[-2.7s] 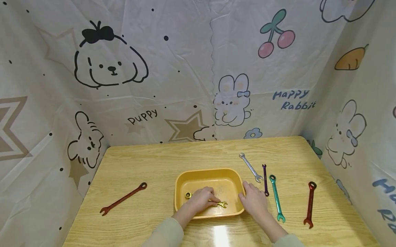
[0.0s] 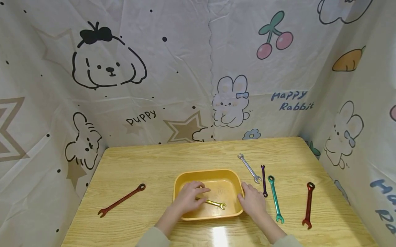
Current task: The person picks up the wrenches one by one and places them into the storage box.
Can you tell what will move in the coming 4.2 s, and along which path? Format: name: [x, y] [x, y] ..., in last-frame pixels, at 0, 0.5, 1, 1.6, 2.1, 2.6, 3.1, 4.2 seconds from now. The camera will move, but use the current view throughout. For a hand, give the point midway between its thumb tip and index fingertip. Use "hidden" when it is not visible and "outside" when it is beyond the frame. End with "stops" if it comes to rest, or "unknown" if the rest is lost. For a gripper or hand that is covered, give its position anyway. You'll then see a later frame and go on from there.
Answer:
left hand: [208, 193] [196, 187] [183, 183] [164, 181] [154, 182] [147, 182] [141, 185] [137, 187]

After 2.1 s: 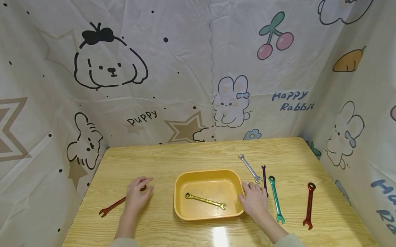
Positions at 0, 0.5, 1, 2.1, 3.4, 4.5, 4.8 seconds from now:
left hand: [155, 182] [148, 182] [142, 185] [138, 187] stops

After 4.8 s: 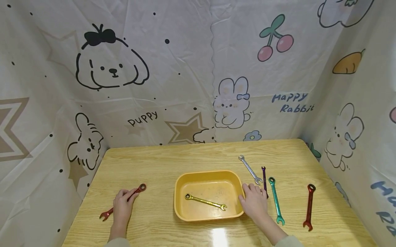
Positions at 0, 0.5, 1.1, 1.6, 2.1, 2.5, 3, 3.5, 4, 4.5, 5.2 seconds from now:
red wrench: [123, 202] [125, 202] [129, 200] [134, 197] [139, 193] [145, 191] [153, 188] [163, 187] [173, 187] [182, 186] [193, 186]
left hand: [139, 190] [140, 189] [143, 187] [149, 184] [154, 182] [160, 180] [169, 178] [178, 179] [188, 179] [197, 180] [207, 182]

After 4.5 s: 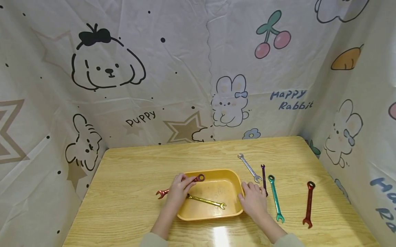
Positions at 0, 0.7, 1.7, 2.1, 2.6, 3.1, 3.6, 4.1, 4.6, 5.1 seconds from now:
red wrench: [181, 186] [192, 185] [201, 186] [202, 185] [203, 185] stops
left hand: [195, 179] [206, 181] [214, 182] stops

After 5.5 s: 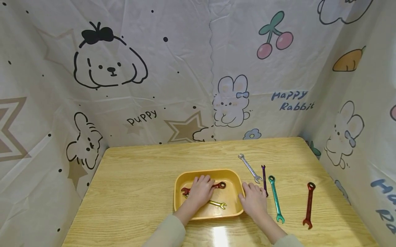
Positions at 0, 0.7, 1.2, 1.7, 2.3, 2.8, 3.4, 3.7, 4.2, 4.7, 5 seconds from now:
left hand: [213, 183] [195, 178] [183, 179] [180, 184] [178, 190] stops
right hand: [239, 187] [239, 186] [239, 186] [239, 187] [239, 187] [239, 187] [239, 187] [239, 187] [239, 187] [242, 172] [243, 166]

